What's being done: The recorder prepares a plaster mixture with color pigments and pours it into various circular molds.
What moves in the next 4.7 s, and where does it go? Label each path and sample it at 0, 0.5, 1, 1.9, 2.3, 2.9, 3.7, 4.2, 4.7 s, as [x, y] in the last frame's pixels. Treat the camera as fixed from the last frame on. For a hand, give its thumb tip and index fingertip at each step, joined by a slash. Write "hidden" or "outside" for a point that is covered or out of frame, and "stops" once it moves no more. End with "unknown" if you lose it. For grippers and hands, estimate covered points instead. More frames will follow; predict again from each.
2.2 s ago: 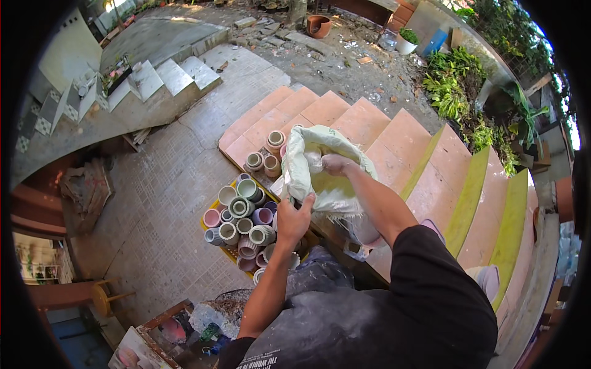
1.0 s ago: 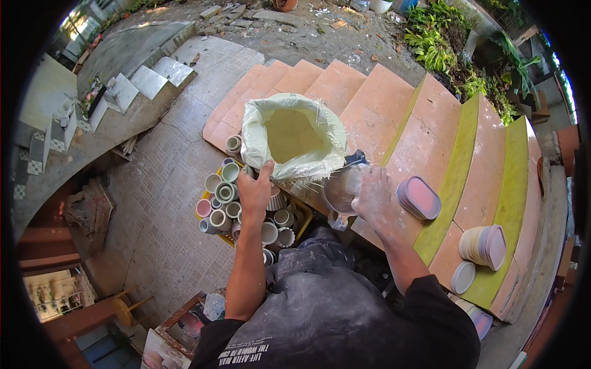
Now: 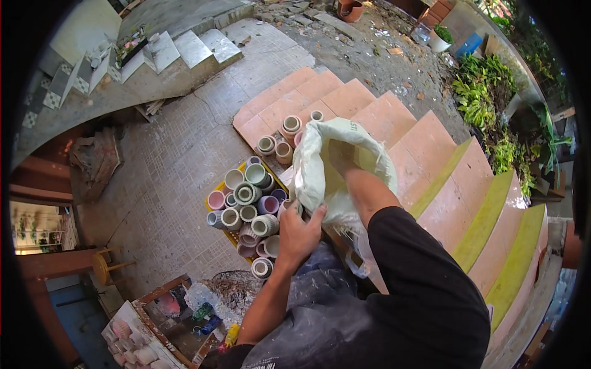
pale green woven plaster sack: [342, 173] [346, 171] [342, 176] [342, 163] [336, 160] [338, 162] [338, 165] [334, 162] [334, 176]
small white scoop cup: hidden hidden hidden [341, 159] [354, 152] [402, 228] [391, 227] [366, 170] hidden
left hand: [322, 207]/[314, 200] [322, 207]/[317, 200] [321, 214]/[318, 212] [318, 197]/[313, 193] [313, 193]/[309, 194] [315, 191]/[315, 191] [312, 193]/[311, 197] [313, 195]/[310, 196] [313, 217]/[304, 211]
right hand: [326, 175]/[324, 155] [294, 150]/[292, 135] [278, 161]/[276, 144] [340, 169]/[336, 144] [344, 173]/[356, 140] [390, 242]/[410, 216] [389, 238]/[384, 222] [367, 190]/[369, 158] [319, 187]/[324, 176]

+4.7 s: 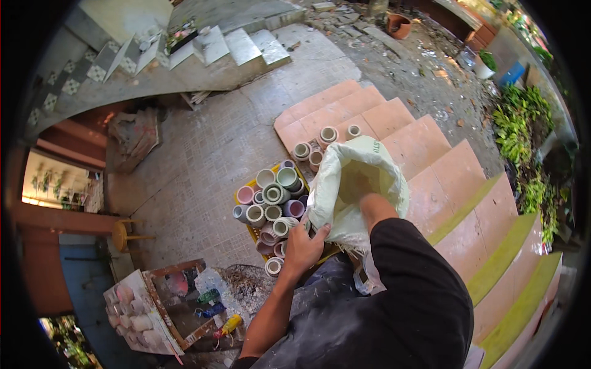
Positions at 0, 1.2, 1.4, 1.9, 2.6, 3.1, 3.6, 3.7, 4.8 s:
pale green woven plaster sack: [357, 190] [365, 181] stops
paint-stained plastic mixing pitcher: [369, 272] [369, 272] [369, 272] [369, 272] [376, 255] [359, 271] [251, 273] [233, 266] [102, 212]
left hand: [327, 226]/[321, 219] [236, 254]/[238, 258] [243, 263]/[244, 266] [247, 279]/[249, 282] [225, 294]/[227, 296] [224, 295]/[226, 298] [199, 259]/[201, 263] [194, 259]/[196, 263] [184, 265]/[188, 264]
right hand: [341, 199]/[347, 189] [405, 265]/[418, 243] [410, 264]/[414, 241] [373, 197]/[376, 164] [390, 259]/[382, 257] [381, 276]/[371, 276] [273, 297]/[265, 310] [252, 291]/[247, 305] [117, 195]/[118, 191]

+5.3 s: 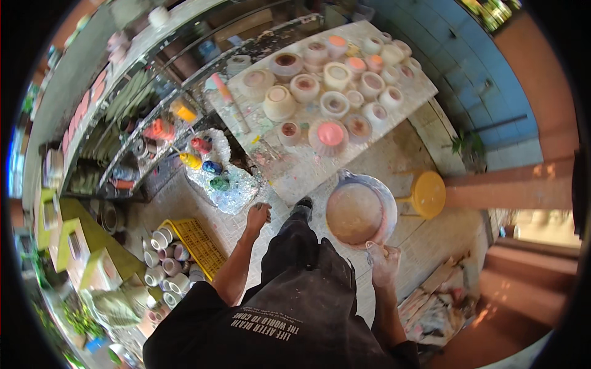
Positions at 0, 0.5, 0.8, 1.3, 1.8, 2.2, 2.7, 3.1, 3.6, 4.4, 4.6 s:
paint-stained plastic mixing pitcher: [360, 211] [285, 152] [294, 163] [301, 157] [294, 157] [288, 157] [288, 157] [288, 157] [288, 157] [284, 164] [283, 167]
pink-tipped stirring stick: [231, 103] [231, 103] [231, 103] [231, 103] [229, 98] [230, 97] [189, 97] [255, 85] [314, 114] [314, 142] [303, 142]
left hand: [267, 205]/[271, 209] [254, 184]/[264, 186] [249, 184]/[257, 190] [249, 174]/[252, 176] [248, 123]/[230, 119] [241, 116]/[241, 119] [200, 123]/[202, 116] [302, 134]/[305, 125] [262, 138]/[263, 143] [288, 143]/[283, 145] [290, 145]/[284, 145]
right hand: [369, 244]/[370, 259] [314, 186]/[325, 200] [318, 194]/[326, 200] [317, 192]/[327, 200] [342, 187]/[343, 197] [377, 200]/[383, 203] [398, 172]/[405, 165] [294, 159]/[298, 122] [384, 131]/[364, 132] [309, 145]/[316, 159] [304, 140]/[309, 150]

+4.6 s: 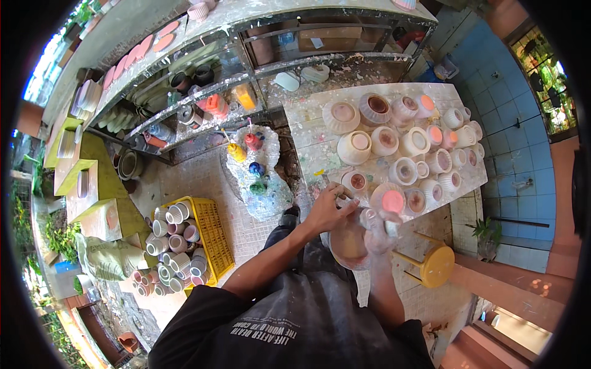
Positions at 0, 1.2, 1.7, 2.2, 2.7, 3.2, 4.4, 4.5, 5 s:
pink-tipped stirring stick: [380, 224] [384, 222] [385, 224] [385, 220] [383, 224] [376, 225] [375, 246] [377, 241] [406, 238]
right hand: [374, 211]/[374, 221] [372, 212]/[375, 222] [372, 211]/[375, 227] [371, 210]/[377, 228] [365, 211]/[372, 227] [360, 209]/[365, 225] [366, 237]/[362, 249] [375, 231]/[371, 243] [434, 241]/[426, 248]

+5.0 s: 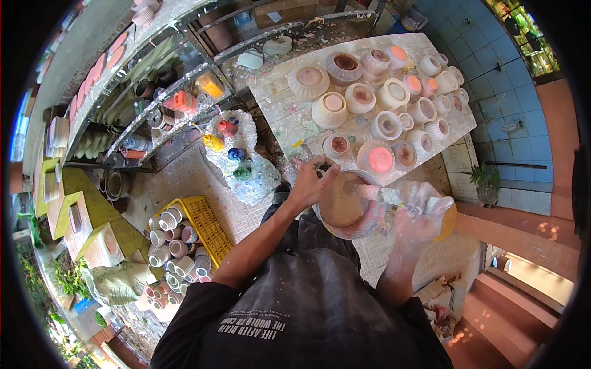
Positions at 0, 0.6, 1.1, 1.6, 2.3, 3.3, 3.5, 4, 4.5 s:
pink-tipped stirring stick: [399, 197] [369, 219] [367, 205] [355, 202] [383, 205] [379, 212] [371, 212] [379, 186] [390, 197]
right hand: [432, 197]/[424, 205] [358, 210]/[367, 225] [353, 194]/[354, 207] [339, 190]/[348, 204] [363, 198]/[370, 208] [361, 222]/[377, 222] [361, 205]/[370, 215] [365, 179]/[375, 192] [371, 186]/[383, 201]

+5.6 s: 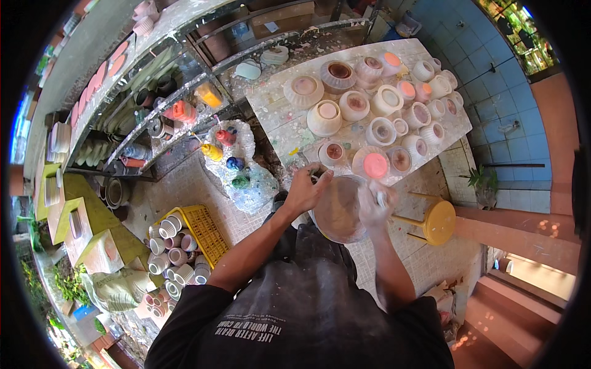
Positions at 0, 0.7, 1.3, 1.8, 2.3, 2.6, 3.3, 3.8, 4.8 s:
pink-tipped stirring stick: [379, 197] [367, 194] [362, 226] [386, 197] [374, 218] [371, 186] [366, 193] [372, 193] [355, 202]
right hand: [357, 192]/[366, 206] [354, 190]/[372, 198] [347, 226]/[359, 234] [371, 191]/[381, 204] [359, 209]/[370, 223] [351, 180]/[365, 192] [348, 184]/[359, 199] [350, 186]/[364, 201] [336, 196]/[350, 209]

